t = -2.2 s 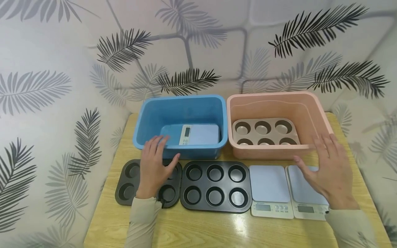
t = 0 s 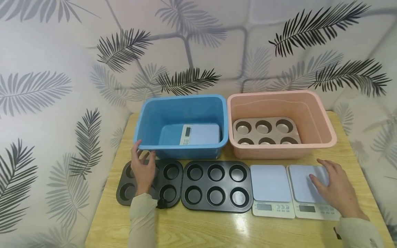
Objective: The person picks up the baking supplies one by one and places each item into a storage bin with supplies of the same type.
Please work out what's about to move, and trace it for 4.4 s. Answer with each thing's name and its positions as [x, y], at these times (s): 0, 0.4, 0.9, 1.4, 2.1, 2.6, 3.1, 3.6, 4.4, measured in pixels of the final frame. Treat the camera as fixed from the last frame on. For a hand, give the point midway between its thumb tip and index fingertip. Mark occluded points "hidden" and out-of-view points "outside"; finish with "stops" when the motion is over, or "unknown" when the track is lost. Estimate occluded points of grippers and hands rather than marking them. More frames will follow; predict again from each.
white digital kitchen scale: [313, 191] [313, 191] [313, 191] [315, 194] [324, 203] [334, 205] [324, 190] [307, 170] [266, 124]
right hand: [306, 164] [305, 167] [302, 169] [306, 173] [319, 172] [336, 176] [336, 171] [323, 158] [289, 125]

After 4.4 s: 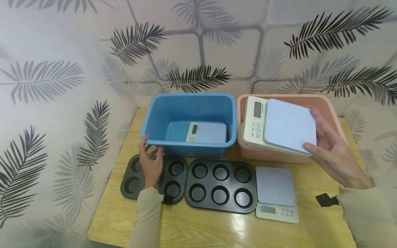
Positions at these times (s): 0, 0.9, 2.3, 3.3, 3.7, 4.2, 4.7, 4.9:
white digital kitchen scale: [280, 125] [233, 109] [200, 116] [201, 130] stops
right hand: [301, 128] [255, 110] [210, 109] [213, 114] [218, 111] [229, 109] [240, 118] [245, 121]

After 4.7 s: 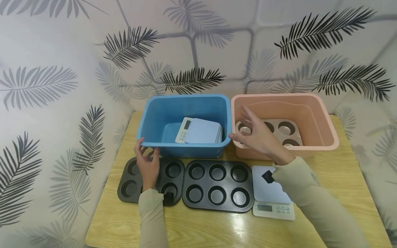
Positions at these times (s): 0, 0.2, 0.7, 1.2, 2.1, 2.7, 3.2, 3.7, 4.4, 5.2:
white digital kitchen scale: [272, 192] [272, 192] [272, 192] [272, 192] [272, 192] [272, 192] [275, 191] [280, 193] [282, 188] [250, 160]
right hand: [234, 118] [238, 122] [246, 138] [249, 152] [262, 162] [265, 166] [264, 172] [269, 172] [267, 164] [261, 138]

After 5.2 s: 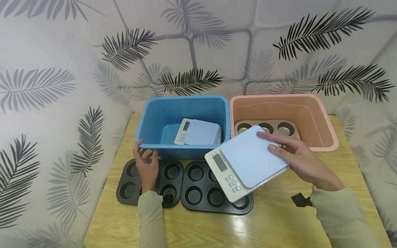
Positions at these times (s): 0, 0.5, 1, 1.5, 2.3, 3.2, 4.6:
white digital kitchen scale: [247, 162] [224, 131] [203, 122] [194, 121] [194, 126] [199, 128] [199, 128]
left hand: [154, 142] [154, 142] [155, 142] [154, 142] [155, 142] [155, 142] [144, 149]
right hand: [260, 140] [241, 125] [219, 116] [207, 114] [202, 117] [215, 106] [252, 105]

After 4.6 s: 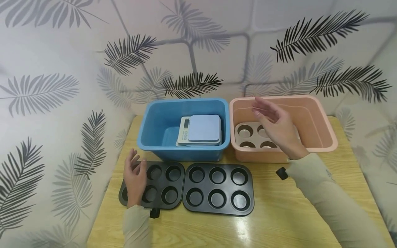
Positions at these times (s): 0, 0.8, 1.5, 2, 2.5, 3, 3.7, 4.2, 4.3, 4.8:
black six-cup muffin tin: [152, 185] [152, 185] [152, 185] [152, 185] [152, 185] [153, 185] [152, 185] [148, 187] [146, 186] [143, 185]
left hand: [145, 151] [145, 162] [140, 173] [135, 178] [131, 181] [129, 183] [128, 184] [121, 187] [119, 187] [113, 189]
right hand: [251, 106] [291, 118] [321, 129] [338, 131] [328, 137] [324, 136] stops

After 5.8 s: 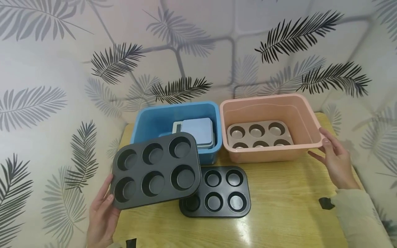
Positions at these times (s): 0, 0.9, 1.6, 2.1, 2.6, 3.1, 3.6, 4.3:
black six-cup muffin tin: [156, 170] [207, 137] [229, 121] [240, 116] [253, 116] [258, 118] [265, 122] [267, 129]
left hand: [121, 180] [170, 145] [190, 127] [202, 118] [216, 114] [227, 113] [238, 113] [243, 121]

